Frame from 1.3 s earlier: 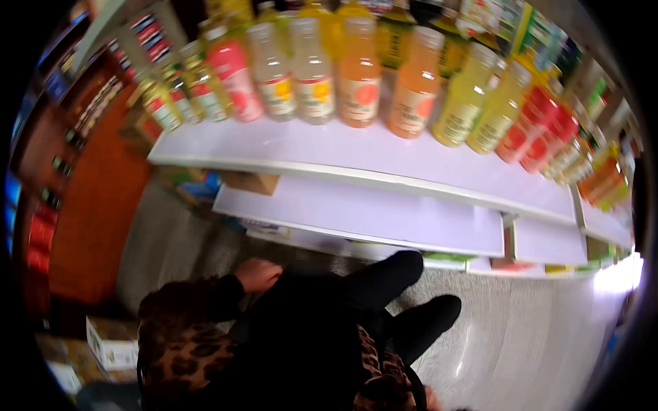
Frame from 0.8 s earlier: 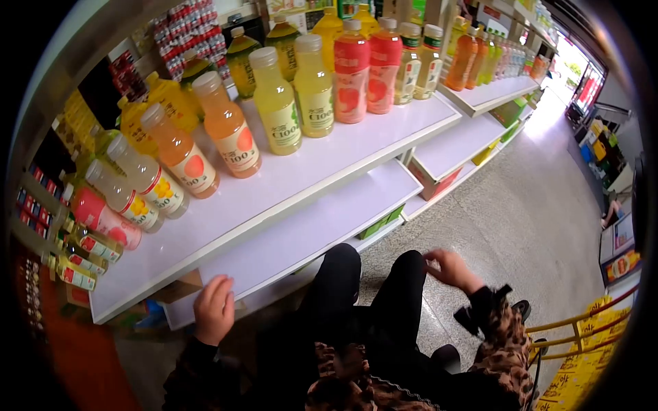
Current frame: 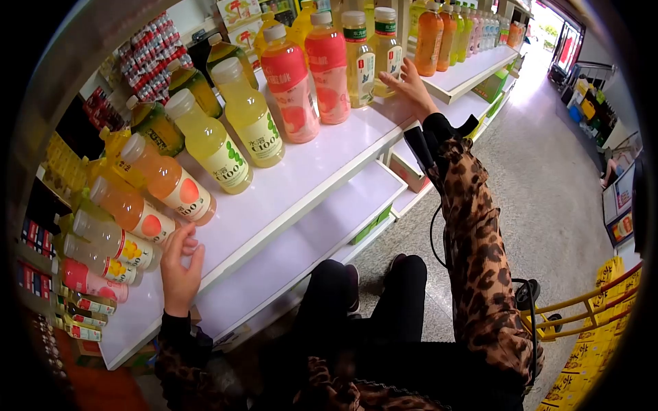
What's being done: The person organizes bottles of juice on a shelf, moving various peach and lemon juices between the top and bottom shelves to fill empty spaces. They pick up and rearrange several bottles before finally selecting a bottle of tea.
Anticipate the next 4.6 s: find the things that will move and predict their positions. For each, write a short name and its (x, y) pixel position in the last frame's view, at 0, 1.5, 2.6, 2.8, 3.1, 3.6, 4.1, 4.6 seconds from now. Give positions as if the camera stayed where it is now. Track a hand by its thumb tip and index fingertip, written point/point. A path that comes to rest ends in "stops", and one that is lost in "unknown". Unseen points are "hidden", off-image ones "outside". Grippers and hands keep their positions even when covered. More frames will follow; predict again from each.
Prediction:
pale tea bottle with green neck band: (387, 53) (423, 177) (375, 163) (369, 161) stops
left hand: (201, 246)/(194, 223) (304, 197)/(304, 164) (304, 198)/(307, 167) (304, 201)/(311, 170) (294, 186)/(307, 159) (295, 182)/(302, 159) (303, 191)/(303, 163) (301, 194)/(302, 163)
right hand: (383, 69)/(403, 54) (419, 188)/(432, 163) (368, 170)/(382, 152) (371, 183)/(384, 169) (377, 230)/(380, 214) (452, 249)/(452, 228) (388, 46)/(401, 17) outside

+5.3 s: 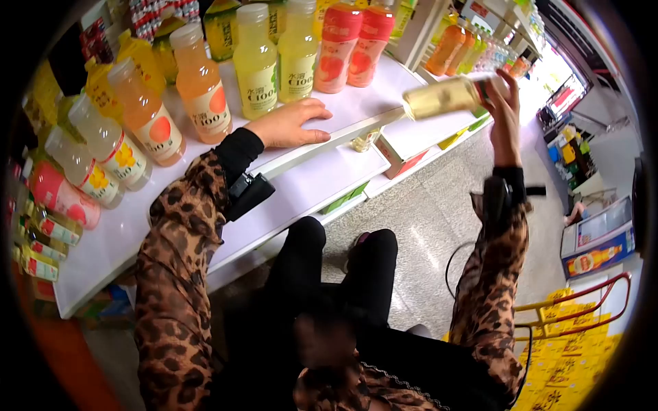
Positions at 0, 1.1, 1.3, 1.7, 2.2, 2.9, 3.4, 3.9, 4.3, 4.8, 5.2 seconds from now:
pale tea bottle with green neck band: (448, 98) hidden hidden (343, 154) stops
pink peach drink bottle: (370, 43) (370, 43) (370, 43) (370, 43) (370, 43) (363, 47) (375, 54) (429, 124) (386, 200) (332, 168) (330, 164)
pink peach drink bottle: (337, 46) (337, 46) (337, 46) (337, 46) (337, 46) (332, 45) (346, 46) (416, 114) (363, 196) (311, 176) (309, 173)
right hand: (483, 66)/(489, 56) (353, 134)/(354, 125) (357, 138)/(358, 128) (403, 142)/(405, 139) outside outside outside/(374, 1) (462, 41)/(457, 44) (370, 158)/(386, 160) (319, 139)/(328, 124) (321, 134)/(324, 128)

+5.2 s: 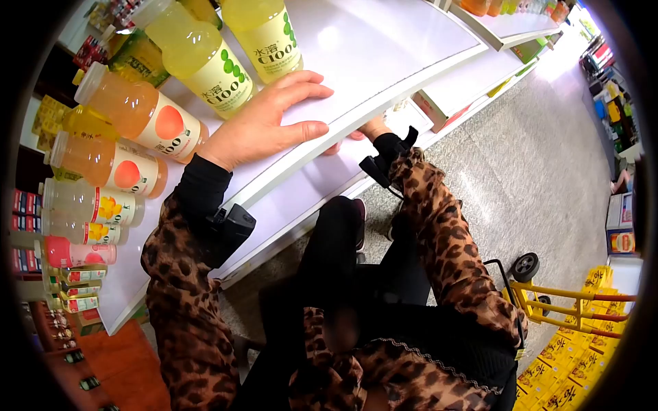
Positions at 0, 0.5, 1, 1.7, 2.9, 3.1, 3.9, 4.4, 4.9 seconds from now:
yellow-green C100 juice bottle: (264, 36) (264, 36) (264, 36) (264, 36) (255, 40) (262, 40) (488, 160) (392, 232) (330, 175)
yellow-green C100 juice bottle: (198, 59) (198, 59) (198, 59) (198, 59) (181, 70) (183, 63) (455, 138) (354, 225) (296, 175)
left hand: (326, 128)/(332, 93) (329, 127)/(329, 91) (331, 124)/(336, 91) (327, 129)/(333, 93) (332, 123)/(335, 92) (329, 127)/(334, 94) (368, 222)/(312, 119) (373, 234)/(363, 201) (307, 170)/(293, 154)
right hand: (339, 101)/(343, 91) (331, 110)/(336, 93) (330, 110)/(333, 94) (362, 184)/(359, 171) (143, 48)/outside (151, 44)/outside (515, 98)/(545, 23) (358, 220)/(368, 188) (305, 146)/(310, 140)

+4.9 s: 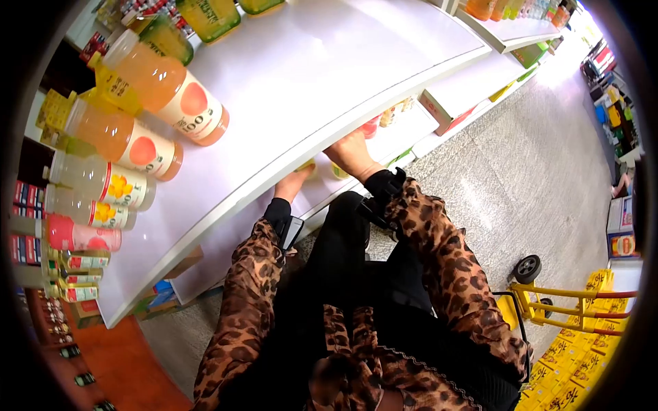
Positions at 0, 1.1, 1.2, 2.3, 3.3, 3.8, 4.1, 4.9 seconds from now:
yellow-green C100 juice bottle: (340, 169) (350, 179) (354, 188) (363, 209) (334, 155) stops
left hand: (317, 164)/(304, 148) (345, 199)/(324, 165) (355, 214)/(345, 177) (373, 225)/(359, 197) (346, 177)/(326, 160) (317, 160)/(306, 147) (319, 159)/(309, 148) (272, 242)/(263, 218)
right hand: (319, 137)/(325, 132) (369, 165)/(367, 141) (378, 175)/(374, 149) (398, 192)/(394, 173) (422, 192)/(423, 188) (422, 190)/(421, 189) (420, 190)/(420, 188) (421, 195)/(421, 193)

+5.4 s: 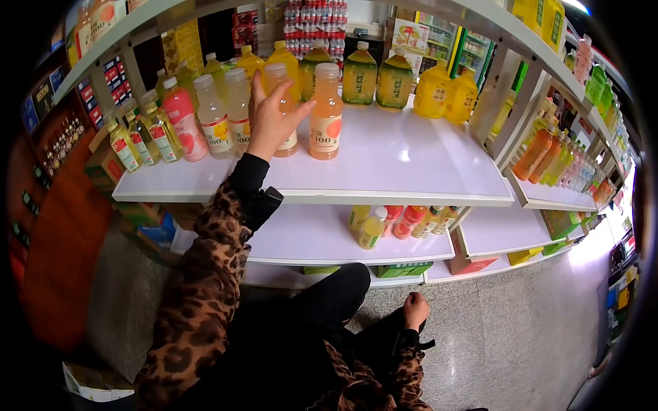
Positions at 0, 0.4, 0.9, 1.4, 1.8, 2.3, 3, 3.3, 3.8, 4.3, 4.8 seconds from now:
orange C100 juice bottle: (325, 113) (326, 112) (317, 129) (306, 284) (336, 235) (343, 225) stops
orange C100 juice bottle: (281, 109) (291, 104) (284, 110) (321, 249) (325, 217) hidden hidden hidden hidden (322, 213) (322, 213)
left hand: (314, 102)/(294, 78) (349, 94)/(313, 76) (333, 119)/(314, 98) (318, 292)/(327, 254) (348, 230)/(342, 218) (353, 221)/(347, 207) unknown

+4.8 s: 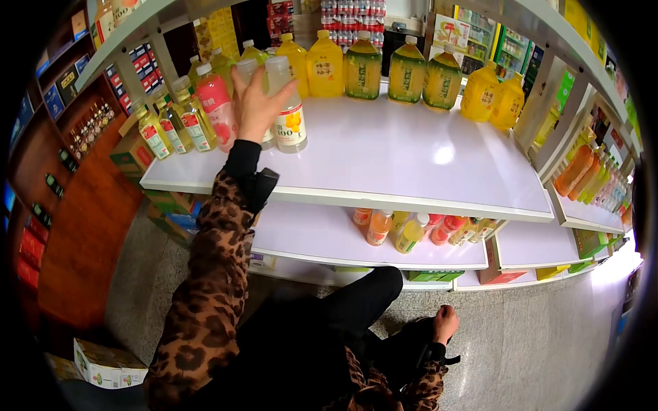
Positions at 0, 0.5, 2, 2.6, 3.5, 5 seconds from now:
cloudy white C100 lemon bottle: (287, 106) (289, 105) (352, 224) stops
cloudy white C100 lemon bottle: (255, 103) (261, 100) hidden (327, 222) (324, 215) (324, 215)
left hand: (293, 81)/(265, 65) (296, 78)/(275, 76) (359, 212)/(355, 202) (332, 207)/(332, 202) (320, 239)/(326, 226) (205, 79)/(205, 90)
right hand: (446, 306)/(446, 305) (446, 304)/(447, 304) (446, 306)/(447, 304) (446, 304)/(448, 303) (377, 257)/(379, 257) (380, 256)/(382, 256)

